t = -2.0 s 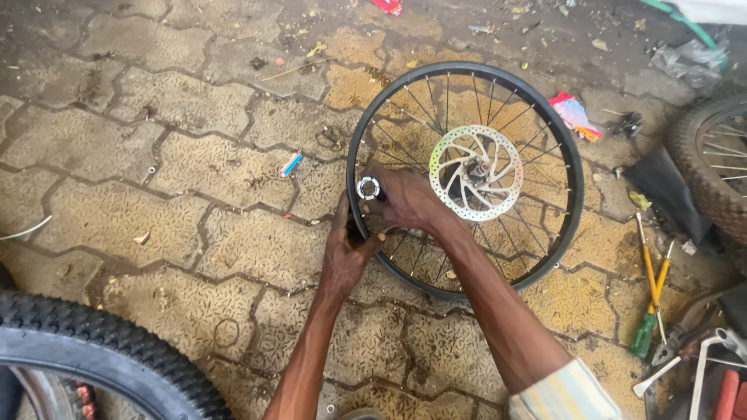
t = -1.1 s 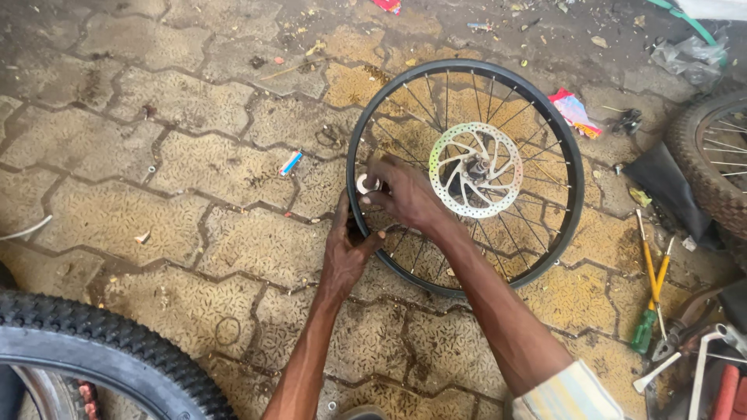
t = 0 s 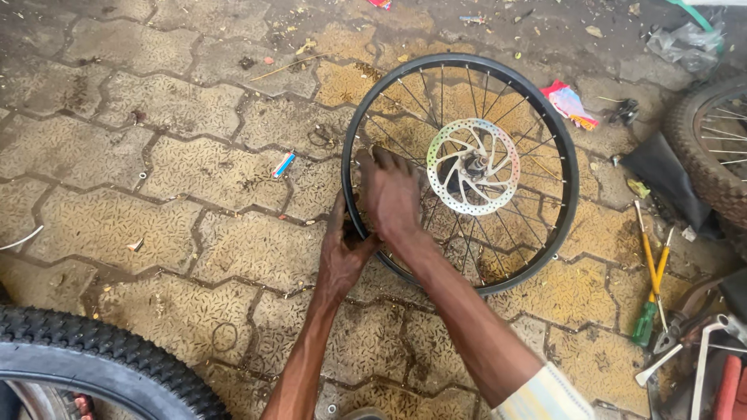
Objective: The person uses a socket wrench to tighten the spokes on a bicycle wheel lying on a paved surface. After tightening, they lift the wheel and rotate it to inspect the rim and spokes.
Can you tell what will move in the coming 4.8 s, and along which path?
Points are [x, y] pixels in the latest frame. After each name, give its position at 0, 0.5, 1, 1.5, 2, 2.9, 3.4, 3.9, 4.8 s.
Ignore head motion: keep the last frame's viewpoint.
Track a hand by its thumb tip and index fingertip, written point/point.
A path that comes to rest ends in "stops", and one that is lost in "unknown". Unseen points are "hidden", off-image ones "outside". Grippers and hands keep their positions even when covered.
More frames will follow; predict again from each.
right hand: [372, 168]/[367, 156] [374, 163]/[367, 145] [370, 164]/[369, 168] [361, 168]/[364, 157] [370, 153]/[372, 140] [369, 148]/[370, 142] [384, 160]/[369, 146] [373, 151]/[369, 156] [362, 164]/[375, 162]

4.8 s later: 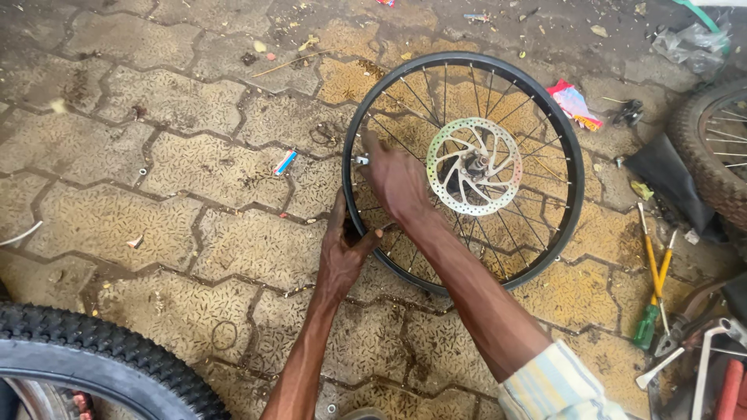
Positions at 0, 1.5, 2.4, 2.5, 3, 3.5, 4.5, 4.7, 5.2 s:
small round silver spoke wrench: [362, 160] [357, 159] [357, 158] [359, 159] [363, 158] [358, 159] [375, 195] [364, 197] [366, 195]
right hand: [364, 161]/[377, 159] [369, 159]/[368, 126] [378, 155]/[378, 166] [376, 150]/[373, 143] [376, 154]/[376, 168] [368, 164]/[371, 163] [372, 204]/[373, 187] [381, 210]/[363, 195] [369, 201]/[372, 186]

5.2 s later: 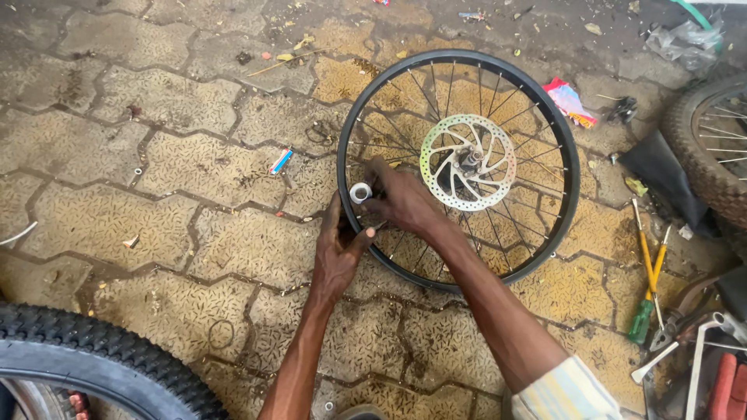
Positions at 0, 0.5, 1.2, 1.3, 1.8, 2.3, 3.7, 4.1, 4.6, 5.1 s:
right hand: [363, 199]/[367, 184] [371, 204]/[370, 195] [376, 204]/[371, 192] [366, 213]/[368, 197] [357, 201]/[355, 177] [364, 203]/[363, 188] [359, 209]/[357, 183] [361, 202]/[358, 185] [364, 195]/[370, 193] [358, 207]/[355, 174]

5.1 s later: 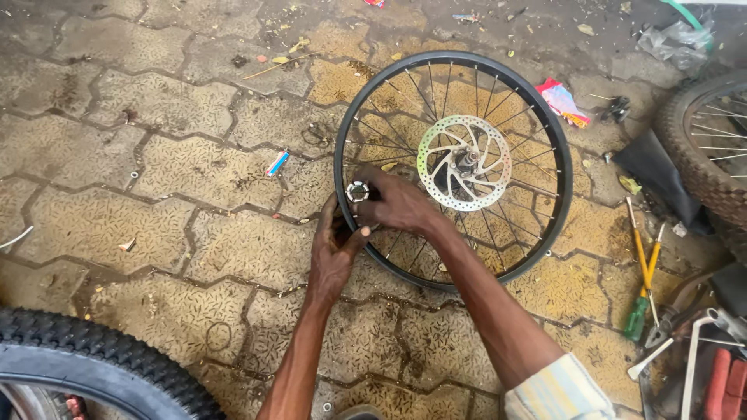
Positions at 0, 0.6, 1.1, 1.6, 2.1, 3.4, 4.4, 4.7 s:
small round silver spoke wrench: [357, 191] [368, 188] [352, 189] [355, 186] [355, 187] [356, 187] [367, 179] [376, 181]
left hand: [373, 231]/[336, 192] [371, 229]/[334, 192] [373, 227]/[340, 185] [367, 225]/[335, 187] [369, 226]/[337, 188] [369, 224]/[336, 187] [370, 222]/[341, 185] [362, 178]/[344, 152]
right hand: [355, 208]/[352, 176] [370, 202]/[372, 189] [376, 186]/[361, 191] [339, 200]/[342, 184] [353, 193]/[363, 177] [364, 191]/[366, 175] [364, 185]/[365, 179] [382, 194]/[372, 174]

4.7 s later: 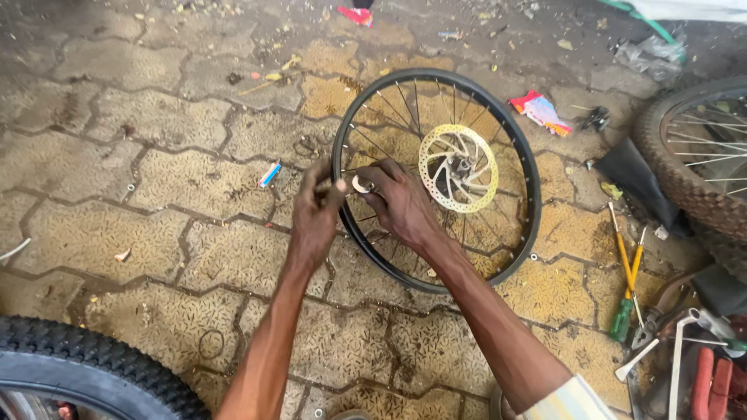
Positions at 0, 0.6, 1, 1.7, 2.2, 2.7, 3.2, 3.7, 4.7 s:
black bicycle wheel with disc rotor: [438, 181] [435, 182] [566, 195] [563, 152] [568, 116] [610, 111] [651, 112] [674, 112] [643, 123]
small round silver spoke wrench: [363, 184] [376, 143] [583, 153] hidden hidden hidden hidden hidden hidden
left hand: [348, 182]/[331, 157] [375, 187]/[356, 129] [664, 183]/[578, 55] [679, 74]/[639, 65] [714, 23]/[645, 11] [720, 73]/[648, 16] outside/[694, 38] outside/[709, 60] outside/[699, 75]
right hand: [369, 197]/[359, 177] [381, 162]/[365, 137] [546, 158]/[559, 108] [596, 113]/[603, 81] [611, 98]/[587, 69] [636, 90]/[647, 90] [628, 151]/[601, 100] [654, 150]/[658, 134] [631, 148]/[648, 153]

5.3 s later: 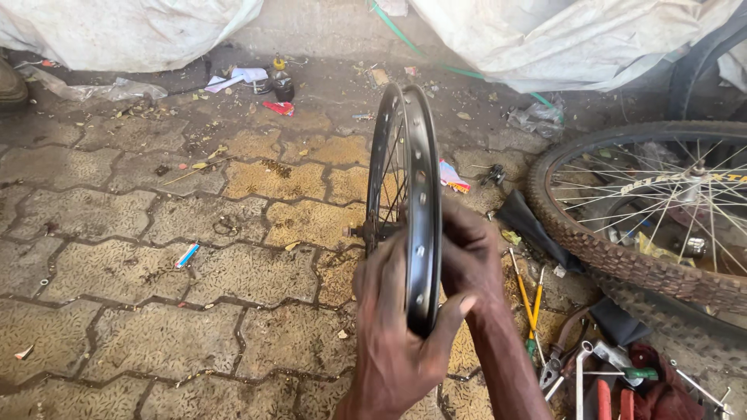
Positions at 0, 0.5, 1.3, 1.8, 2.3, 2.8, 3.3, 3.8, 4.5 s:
black bicycle wheel with disc rotor: [404, 222] [417, 216] [409, 216] [405, 213] [406, 214] [405, 211] [405, 205] [398, 213] [398, 219]
left hand: [461, 300]/[412, 236] [445, 323]/[402, 264] [447, 318]/[397, 255] [442, 312]/[388, 248] [447, 316]/[397, 247] [442, 301]/[386, 234] [467, 249]/[410, 183] [444, 259]/[389, 195] [438, 273]/[386, 205]
right hand: [422, 232]/[421, 201] [448, 241]/[442, 240] [430, 217]/[409, 212] [413, 236]/[427, 233] [424, 230]/[430, 233] [415, 235]/[401, 206] [418, 186]/[415, 168] [401, 182]/[401, 183] [408, 209]/[409, 204]

